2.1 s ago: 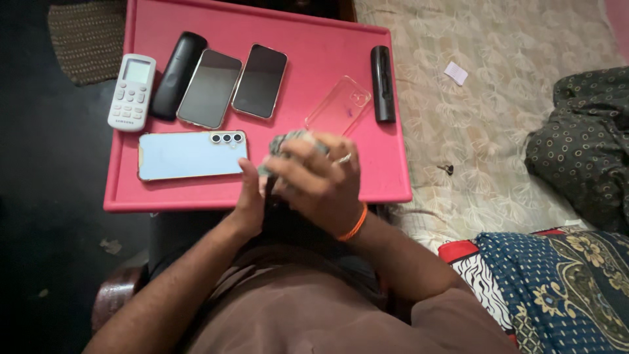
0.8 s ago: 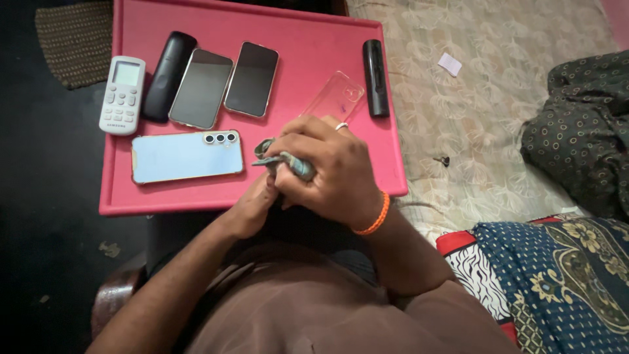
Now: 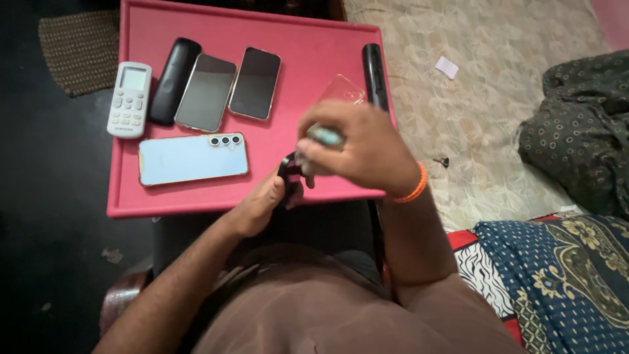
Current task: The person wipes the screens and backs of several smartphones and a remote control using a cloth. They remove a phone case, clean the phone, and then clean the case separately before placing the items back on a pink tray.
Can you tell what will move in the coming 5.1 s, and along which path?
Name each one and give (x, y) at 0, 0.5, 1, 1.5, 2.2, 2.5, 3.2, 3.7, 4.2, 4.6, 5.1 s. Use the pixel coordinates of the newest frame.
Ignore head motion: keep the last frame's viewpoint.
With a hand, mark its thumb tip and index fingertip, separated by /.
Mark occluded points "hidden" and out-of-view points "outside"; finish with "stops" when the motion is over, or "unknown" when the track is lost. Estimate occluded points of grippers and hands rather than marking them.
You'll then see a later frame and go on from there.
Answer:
black smartphone: (288, 175) (287, 178) (301, 186) (295, 181) (288, 180) (293, 186) (276, 174) (254, 166) (266, 181) (275, 188) (236, 151)
crumpled grey-green cloth: (320, 138) (314, 150) (335, 169) (327, 141) (313, 147) (320, 165) (327, 131) (299, 181) (311, 179) (317, 169) (297, 212)
left hand: (277, 181)/(306, 177) (272, 179)/(306, 186) (296, 197)/(321, 166) (294, 187)/(318, 182) (273, 179)/(309, 180) (288, 185)/(304, 190) (253, 145)/(291, 134) (227, 129)/(272, 112) (251, 142)/(279, 126) (258, 150)/(287, 137) (200, 127)/(221, 101)
right hand: (301, 149)/(302, 134) (301, 183)/(292, 145) (342, 189)/(322, 165) (301, 167)/(312, 133) (291, 155)/(299, 145) (294, 167)/(302, 157) (317, 144)/(318, 122) (297, 188)/(291, 169) (304, 179)/(297, 165) (310, 170)/(302, 157) (299, 211)/(290, 195)

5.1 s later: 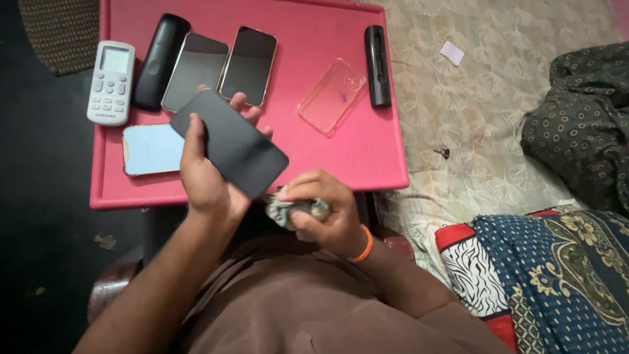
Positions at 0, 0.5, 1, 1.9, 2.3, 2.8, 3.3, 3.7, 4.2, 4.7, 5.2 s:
black smartphone: (231, 144) (227, 139) (239, 146) (278, 167) (289, 160) (297, 185) (298, 236) (278, 193) (267, 183) (260, 191) (268, 194)
crumpled grey-green cloth: (295, 209) (285, 193) (279, 192) (283, 194) (306, 159) (324, 173) (345, 200) (323, 198) (316, 182) (304, 189) (298, 185)
left hand: (192, 118)/(215, 89) (152, 131)/(192, 82) (184, 130)/(206, 96) (228, 162)/(283, 128) (286, 166)/(297, 133) (300, 201)/(296, 139) (308, 239)/(315, 167) (275, 194)/(280, 185) (276, 197)/(274, 179) (245, 180)/(273, 174) (256, 185)/(280, 181)
right hand: (297, 208)/(288, 192) (275, 187)/(275, 177) (279, 196)/(266, 184) (281, 199)/(275, 183) (288, 158)/(291, 143) (316, 178)/(313, 162) (335, 207)/(323, 200) (313, 190)/(299, 176) (314, 172)/(302, 160) (306, 176)/(297, 162) (291, 177)/(290, 161)

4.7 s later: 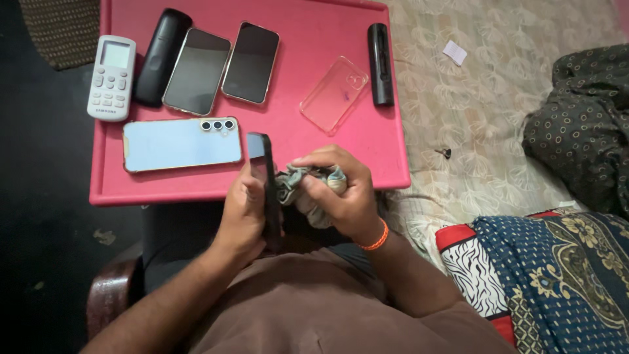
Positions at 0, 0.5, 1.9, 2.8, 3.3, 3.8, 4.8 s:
black smartphone: (265, 190) (273, 193) (280, 203) (278, 195) (269, 200) (269, 190) (273, 146)
crumpled grey-green cloth: (310, 189) (305, 185) (309, 170) (302, 180) (300, 177) (294, 168) (339, 157)
left hand: (252, 179)/(278, 173) (262, 183)/(285, 181) (261, 193)/(293, 187) (255, 182)/(308, 166) (241, 191)/(300, 197) (243, 178)/(302, 173) (230, 125)/(288, 118)
right hand: (312, 176)/(304, 162) (298, 176)/(298, 161) (294, 162)/(297, 151) (289, 170)/(291, 163) (284, 184)/(286, 176) (277, 176)/(275, 163) (325, 153)/(335, 132)

